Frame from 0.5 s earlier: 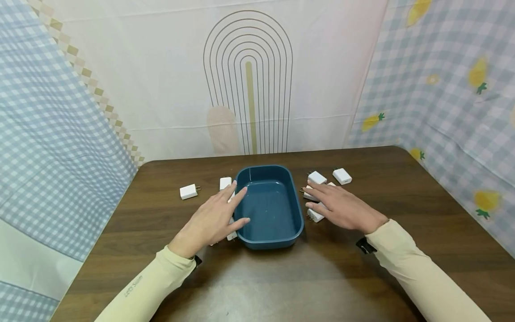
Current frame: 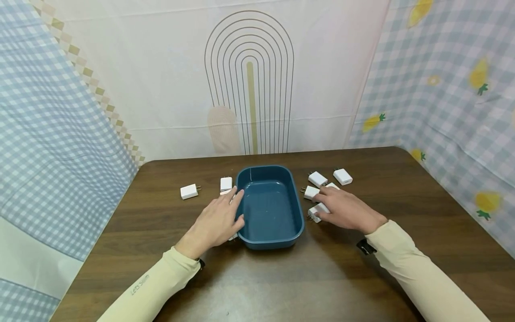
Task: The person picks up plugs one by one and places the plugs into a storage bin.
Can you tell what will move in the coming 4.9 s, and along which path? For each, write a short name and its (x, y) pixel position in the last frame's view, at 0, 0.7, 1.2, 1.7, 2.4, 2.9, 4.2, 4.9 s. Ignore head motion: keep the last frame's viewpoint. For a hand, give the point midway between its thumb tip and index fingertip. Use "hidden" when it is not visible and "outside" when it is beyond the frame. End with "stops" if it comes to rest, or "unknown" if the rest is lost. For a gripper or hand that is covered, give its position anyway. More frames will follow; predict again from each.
white plug adapter: (318, 212) (318, 214) (319, 215) (320, 216) (319, 201) (309, 201) (289, 220) (289, 225)
right hand: (317, 208) (319, 214) (321, 217) (319, 217) (319, 202) (307, 200) (283, 222) (282, 226)

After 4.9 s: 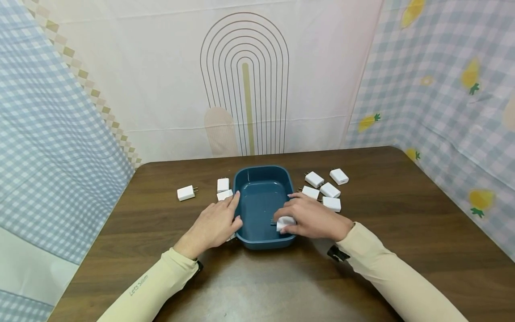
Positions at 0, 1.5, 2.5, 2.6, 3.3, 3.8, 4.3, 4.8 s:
right hand: (279, 226) (281, 238) (278, 231) (278, 226) (293, 200) (309, 195) (322, 201) (326, 201)

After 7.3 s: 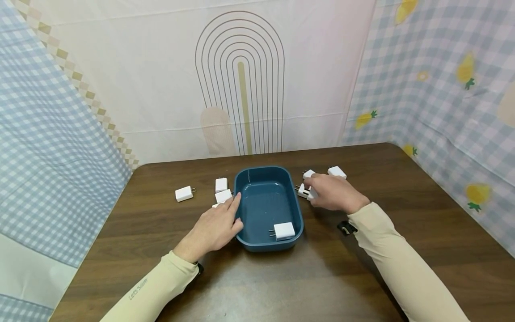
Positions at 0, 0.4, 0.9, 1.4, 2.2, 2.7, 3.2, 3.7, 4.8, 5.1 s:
white plug adapter: (315, 194) (308, 191) (304, 192) (300, 191) (288, 196) (284, 200) (284, 205) (284, 209) (283, 213) (283, 214)
right hand: (310, 194) (303, 190) (299, 191) (295, 191) (285, 195) (280, 200) (280, 204) (279, 208) (279, 214) (279, 215)

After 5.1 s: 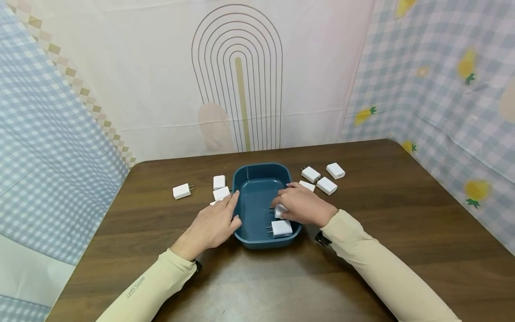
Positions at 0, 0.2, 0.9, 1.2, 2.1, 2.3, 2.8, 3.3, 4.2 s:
right hand: (278, 213) (278, 213) (276, 215) (276, 215) (277, 214) (277, 214) (276, 211) (277, 201) (291, 182)

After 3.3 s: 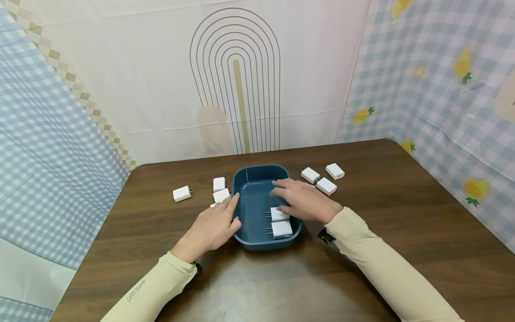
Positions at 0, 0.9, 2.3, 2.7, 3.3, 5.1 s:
right hand: (277, 202) (291, 183) (303, 192) (304, 193) (305, 195) (299, 184)

